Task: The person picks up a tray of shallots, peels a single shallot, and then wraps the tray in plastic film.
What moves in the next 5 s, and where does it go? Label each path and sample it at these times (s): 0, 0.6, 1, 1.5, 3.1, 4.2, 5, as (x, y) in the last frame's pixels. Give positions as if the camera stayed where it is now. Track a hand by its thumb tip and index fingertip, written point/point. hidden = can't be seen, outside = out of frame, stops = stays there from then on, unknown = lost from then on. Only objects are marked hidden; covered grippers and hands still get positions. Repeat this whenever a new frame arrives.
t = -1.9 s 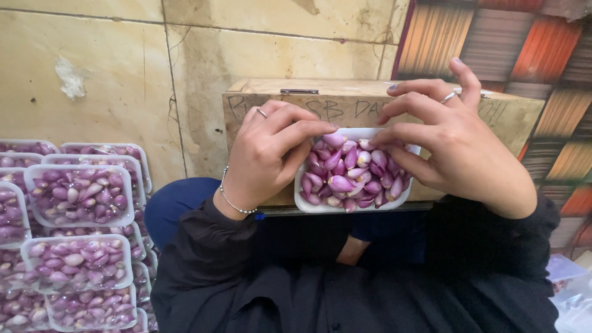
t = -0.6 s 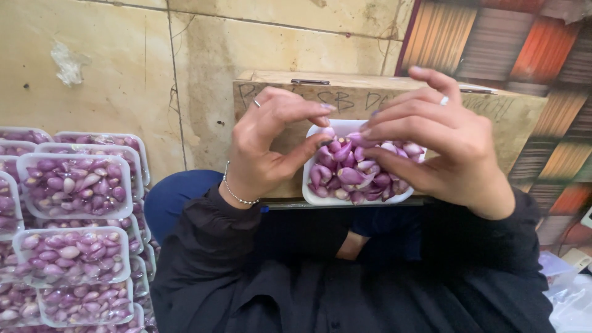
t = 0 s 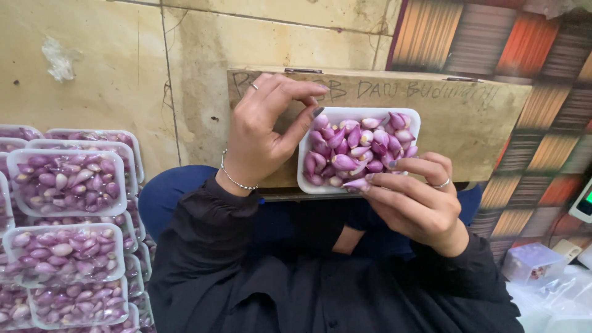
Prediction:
dark purple shallot: hidden hidden hidden hidden hidden (425, 143) (394, 139)
right hand: (363, 190)/(366, 190) (360, 187)/(358, 188) (443, 166)/(447, 170) (393, 146)/(389, 138) (511, 94)/(562, 54) (422, 153)/(474, 127) (389, 147)/(380, 122)

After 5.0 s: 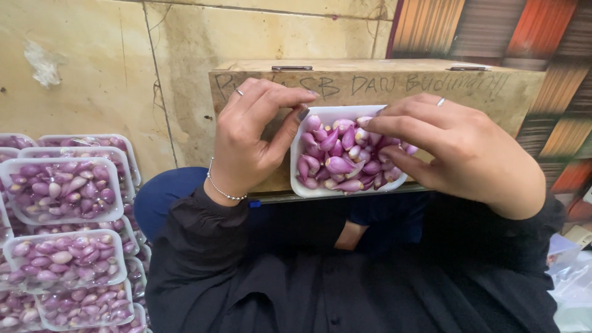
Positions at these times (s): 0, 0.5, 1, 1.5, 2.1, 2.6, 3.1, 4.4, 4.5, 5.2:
pale purple shallot: hidden hidden hidden hidden (400, 170) (420, 220) outside outside outside outside
left hand: (298, 107)/(309, 98) (298, 107)/(309, 98) (302, 107)/(310, 96) (204, 178)/(206, 162) (291, 254)/(293, 248) (336, 289)/(338, 283) outside outside outside outside
right hand: (383, 151)/(373, 126) (386, 154)/(369, 138) (520, 165)/(503, 157) (477, 218)/(487, 203) (408, 195)/(416, 191) (425, 262)/(429, 237) outside outside outside outside

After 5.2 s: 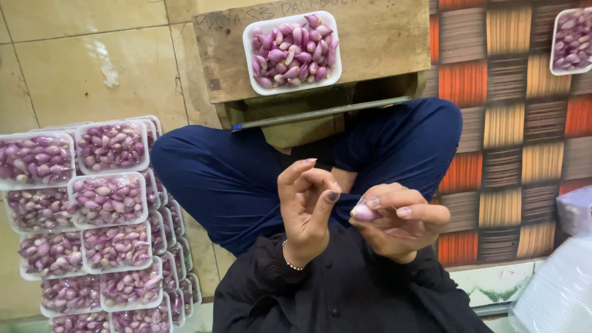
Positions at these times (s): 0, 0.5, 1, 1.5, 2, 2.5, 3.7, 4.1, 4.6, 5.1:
white tray of shallots: (292, 53) (292, 53) (292, 53) (292, 53) (292, 53) (292, 53) (292, 53) (292, 53) (289, 51) (291, 70)
pale purple shallot: (364, 213) (366, 206) (345, 115) (331, 67) (327, 66) (327, 66) (327, 66) hidden hidden hidden
clear plastic film: hidden hidden hidden hidden hidden (302, 120) (298, 31) (293, 27) (291, 46) (294, 75)
left hand: (334, 190)/(311, 162) (362, 208)/(329, 189) (302, 167)/(266, 158) (203, 142)/(183, 138) (255, 141)/(246, 150) (256, 128)/(245, 126) (192, 35)/(197, 44) (256, 4)/(253, 4) (244, 33)/(255, 30) (243, 61)/(262, 46)
right hand: (350, 217)/(404, 214) (351, 209)/(407, 199) (334, 122)/(362, 107) (322, 66)/(330, 56) (346, 80)/(352, 81) (350, 109)/(362, 109) (418, 15)/(397, 31) outside (326, 23)/(326, 21) (344, 49)/(335, 48)

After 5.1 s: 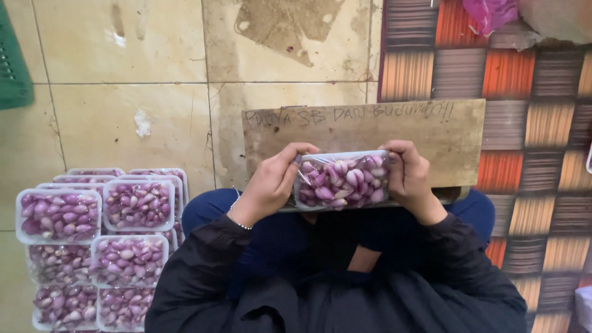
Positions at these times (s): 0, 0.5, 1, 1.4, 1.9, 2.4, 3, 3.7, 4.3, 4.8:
white tray of shallots: (342, 180) (345, 242) (340, 233) (340, 227) (347, 226) (343, 227) (317, 275) outside outside outside
clear plastic film: (342, 179) (338, 240) (333, 234) (332, 232) (340, 228) (336, 228) (316, 275) outside outside outside
blue slide cutter: (271, 209) (271, 209) (271, 209) (271, 209) (270, 218) (351, 208) (438, 218) stops
left hand: (294, 165)/(315, 151) (300, 228)/(311, 223) (327, 273)/(325, 250) (335, 251)/(331, 233) (341, 250)/(337, 230) (339, 252)/(335, 230) (298, 277)/(310, 265) outside outside outside
right hand: (395, 155)/(386, 149) (382, 212)/(370, 208) (378, 212)/(366, 210) (371, 217)/(368, 215) (273, 216)/(275, 219) (364, 205)/(362, 209) (385, 256)/(329, 255) (346, 329)/(345, 309) outside (373, 328)/outside

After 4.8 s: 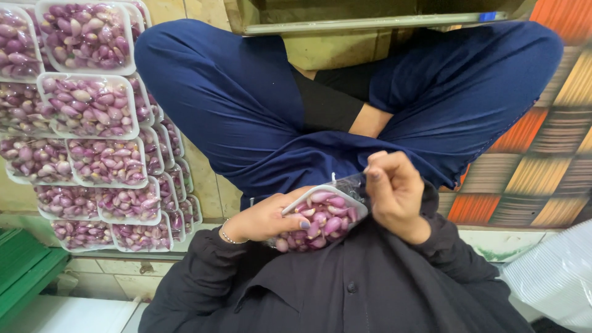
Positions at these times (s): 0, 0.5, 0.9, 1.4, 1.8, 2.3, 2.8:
white tray of shallots: (314, 219) (315, 217) (311, 230) (301, 224) (330, 190) (337, 225) (339, 229)
clear plastic film: (324, 211) (315, 216) (311, 229) (298, 225) (330, 181) (336, 220) (341, 215)
left hand: (311, 221)/(332, 185) (299, 196)/(327, 185) (291, 218)/(316, 194) (253, 173)/(316, 174) (276, 202)/(347, 162) (316, 246)/(361, 206) (320, 251)/(364, 222)
right hand: (373, 163)/(366, 173) (294, 170)/(296, 176) (290, 178)/(295, 180) (328, 185)/(312, 185) (372, 200)/(374, 186) (339, 191)/(345, 184) (361, 168)/(352, 186)

